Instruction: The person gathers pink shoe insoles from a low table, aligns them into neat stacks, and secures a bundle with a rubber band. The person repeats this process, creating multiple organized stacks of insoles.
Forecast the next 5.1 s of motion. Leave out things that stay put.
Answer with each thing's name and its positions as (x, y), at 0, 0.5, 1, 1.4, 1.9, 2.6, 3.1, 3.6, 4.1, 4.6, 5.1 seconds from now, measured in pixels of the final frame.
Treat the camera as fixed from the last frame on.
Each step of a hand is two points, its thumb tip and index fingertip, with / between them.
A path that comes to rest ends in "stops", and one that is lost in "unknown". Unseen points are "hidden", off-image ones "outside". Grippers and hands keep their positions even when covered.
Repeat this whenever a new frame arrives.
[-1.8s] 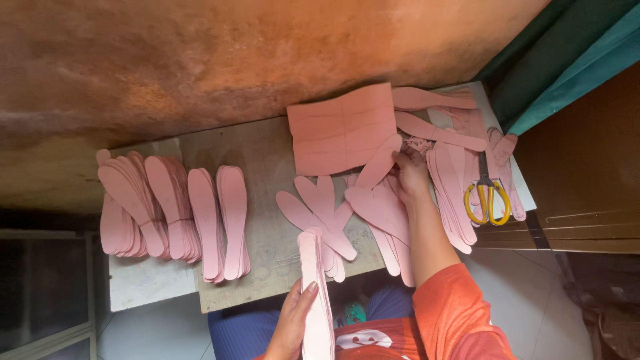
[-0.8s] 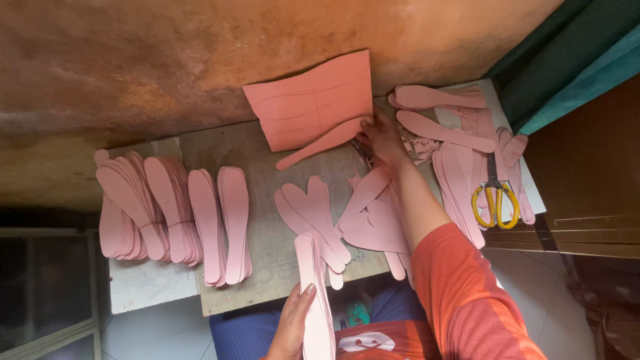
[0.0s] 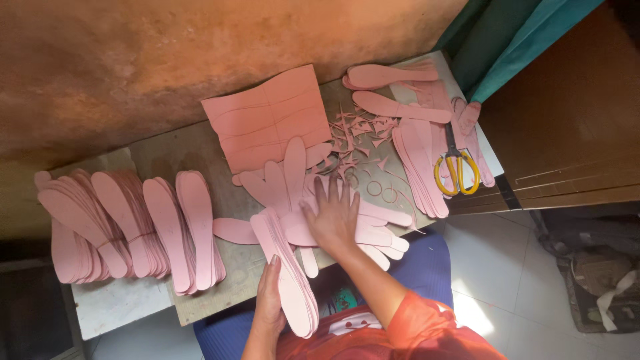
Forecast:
stack of pink insoles: (286, 272) (304, 288) (333, 330) (345, 346) (345, 357) outside (316, 357) (314, 345) (326, 345) (311, 326) (310, 319)
rubber band: (374, 188) (377, 189) (346, 265) hidden hidden hidden (363, 286) (367, 311) (349, 324) (334, 325) (337, 320)
left hand: (275, 259)/(287, 249) (298, 278)/(312, 265) (341, 338)/(340, 300) (360, 354)/(345, 307) outside/(346, 316) (327, 358)/(344, 323) (313, 356)/(324, 314) (329, 356)/(301, 310) outside/(319, 326) (324, 332)/(282, 297) (330, 332)/(289, 303)
right hand: (303, 205)/(319, 178) (374, 187)/(377, 187) (363, 265)/(354, 259) (397, 300)/(369, 262) (376, 320)/(367, 285) (338, 328)/(325, 295) (371, 285)/(362, 277) (374, 349)/(361, 286) (358, 350)/(345, 294) outside (379, 322)/(373, 262)

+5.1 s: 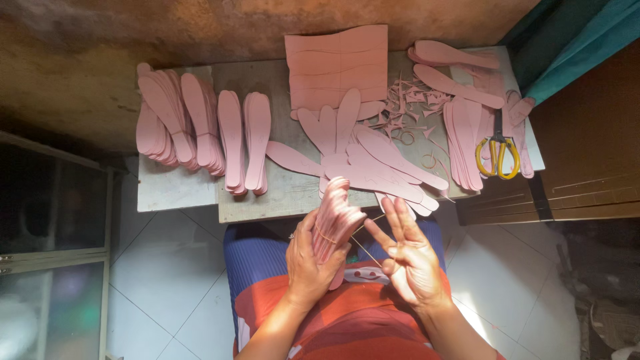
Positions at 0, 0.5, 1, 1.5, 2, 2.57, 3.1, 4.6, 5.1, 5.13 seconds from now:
stack of pink insoles: (333, 230) (335, 240) (330, 241) (373, 237) (351, 253) (324, 242) (332, 246) (327, 221) (342, 208) (346, 204)
rubber band: (355, 240) (395, 231) (371, 242) (378, 218) (351, 224) (320, 217) (325, 222) (311, 204) (326, 209) (329, 207)
left hand: (348, 247)/(319, 211) (339, 257)/(340, 226) (340, 253)/(354, 232) (382, 250)/(347, 200) (355, 237)/(330, 205) (331, 244)/(319, 201) (338, 218)/(333, 206) (307, 197)/(300, 185) (294, 208)/(287, 201) (297, 212)/(293, 205)
right hand: (393, 250)/(398, 202) (396, 263)/(378, 208) (373, 251)/(373, 226) (446, 204)/(394, 160) (409, 206)/(390, 177) (343, 260)/(328, 254) (343, 295)/(332, 270) (357, 262)/(357, 224) (401, 204)/(394, 179) (402, 193)/(395, 170)

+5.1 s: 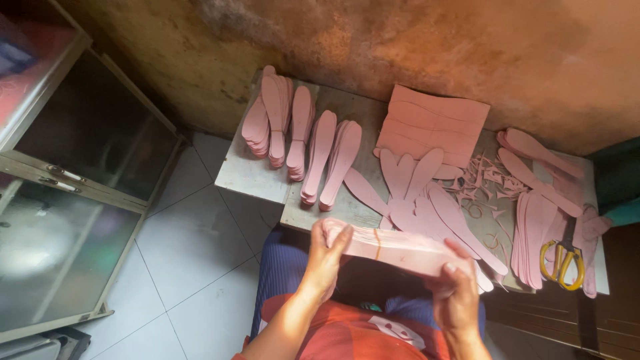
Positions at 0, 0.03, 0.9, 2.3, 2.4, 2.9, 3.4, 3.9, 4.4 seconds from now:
stack of pink insoles: (393, 249) (399, 247) (279, 107) stops
rubber band: (377, 244) (382, 244) (277, 114) stops
left hand: (346, 231)/(337, 222) (348, 236)/(341, 228) (273, 128)/(267, 142) (389, 198)/(378, 181) (387, 187)/(380, 178) (410, 185)/(378, 154) (409, 193)/(378, 158) (388, 160)/(372, 164) (398, 219)/(375, 197)
right hand: (451, 268)/(448, 242) (456, 258)/(453, 234) (352, 199)/(349, 190) (430, 266)/(455, 236) (436, 268)/(461, 238) (444, 277)/(452, 243) (439, 266)/(459, 230) (447, 241)/(448, 225) (438, 245)/(473, 237)

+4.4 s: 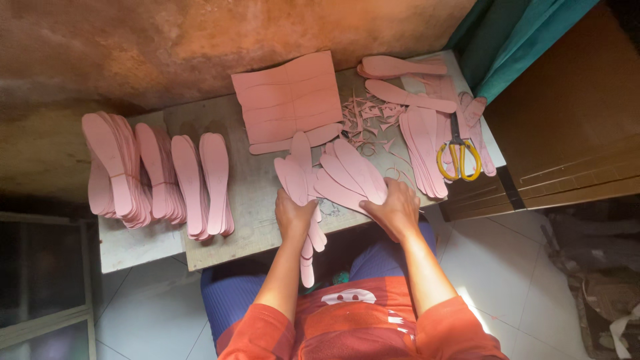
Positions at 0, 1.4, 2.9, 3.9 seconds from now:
bunch of loose pink insoles: (325, 188) (340, 201) (288, 229) (281, 229)
pink insole: hidden hidden (307, 205) (339, 183)
left hand: (317, 198)/(287, 189) (324, 187)/(319, 184) (308, 238)/(308, 223) (297, 239)/(292, 224)
right hand: (361, 202)/(388, 177) (351, 212)/(345, 203) (321, 230)/(318, 225) (308, 247)/(311, 231)

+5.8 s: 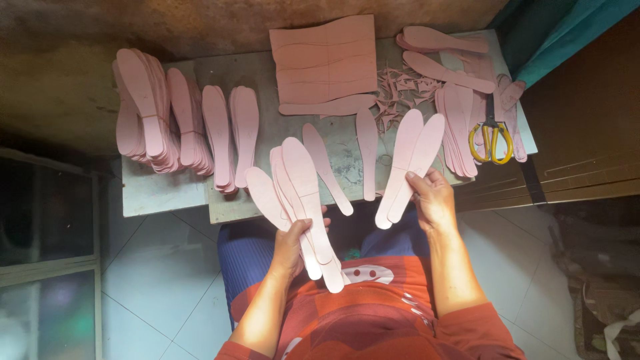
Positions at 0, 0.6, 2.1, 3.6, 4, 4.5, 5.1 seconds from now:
bunch of loose pink insoles: (297, 207) (325, 211) (330, 208) (297, 196) (301, 199) (277, 196) (265, 196)
pair of pink insoles: (410, 168) (412, 168) (410, 145) stops
pink insole: hidden (345, 211) (372, 188) (414, 138) stops
pink insole: hidden hidden (359, 216) (382, 176) (368, 149) stops
pink insole: hidden hidden hidden (315, 195) (343, 196) (361, 174) (325, 169)
left hand: (307, 222)/(316, 205) (337, 236)/(339, 223) (346, 222)/(345, 213) (315, 207)/(315, 197) (323, 210)/(319, 201) (298, 205)/(292, 202) (280, 206)/(287, 199)
right hand: (410, 173)/(413, 165) (413, 166)/(411, 161) (370, 200)/(366, 193) (387, 181)/(380, 177) (349, 205)/(344, 199) (369, 183)/(362, 175) (330, 181)/(333, 162)

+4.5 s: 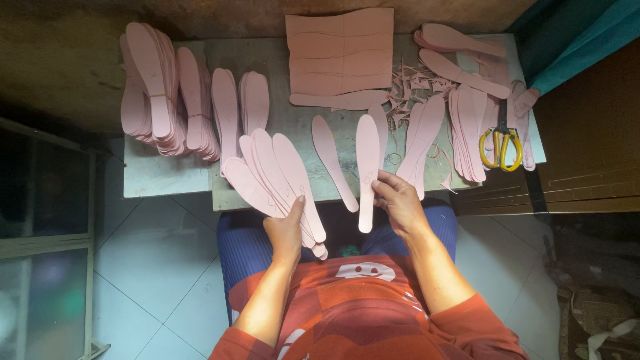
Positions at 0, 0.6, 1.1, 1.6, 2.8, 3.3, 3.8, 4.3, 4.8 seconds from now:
bunch of loose pink insoles: (280, 188) (268, 188) (292, 188) (282, 191) (252, 186) (289, 186) (292, 195) (307, 193) (303, 190)
pink insole: (367, 172) (331, 164) (312, 151) (291, 138) stops
pink insole: hidden (276, 183) (318, 184) (366, 165) (346, 179) (340, 160) stops
pink insole: hidden hidden hidden hidden hidden (307, 182) (338, 176) (298, 139) (298, 139)
pink insole with red mark: hidden hidden hidden hidden hidden hidden (314, 197) (314, 172) (375, 144)
left hand: (301, 198)/(295, 195) (283, 198)/(291, 192) (311, 204)/(310, 197) (294, 202)/(300, 191) (260, 197)/(278, 188) (308, 198)/(301, 192) (312, 199)/(308, 188) (321, 202)/(319, 190) (321, 200)/(318, 189)
right hand: (375, 181)/(368, 173) (336, 177)/(340, 157) (314, 192)/(315, 187) (362, 170)/(360, 161) (342, 171)/(338, 167) (317, 191)/(319, 182) (346, 188)/(344, 183) (338, 186)/(339, 182) (382, 154)/(381, 149)

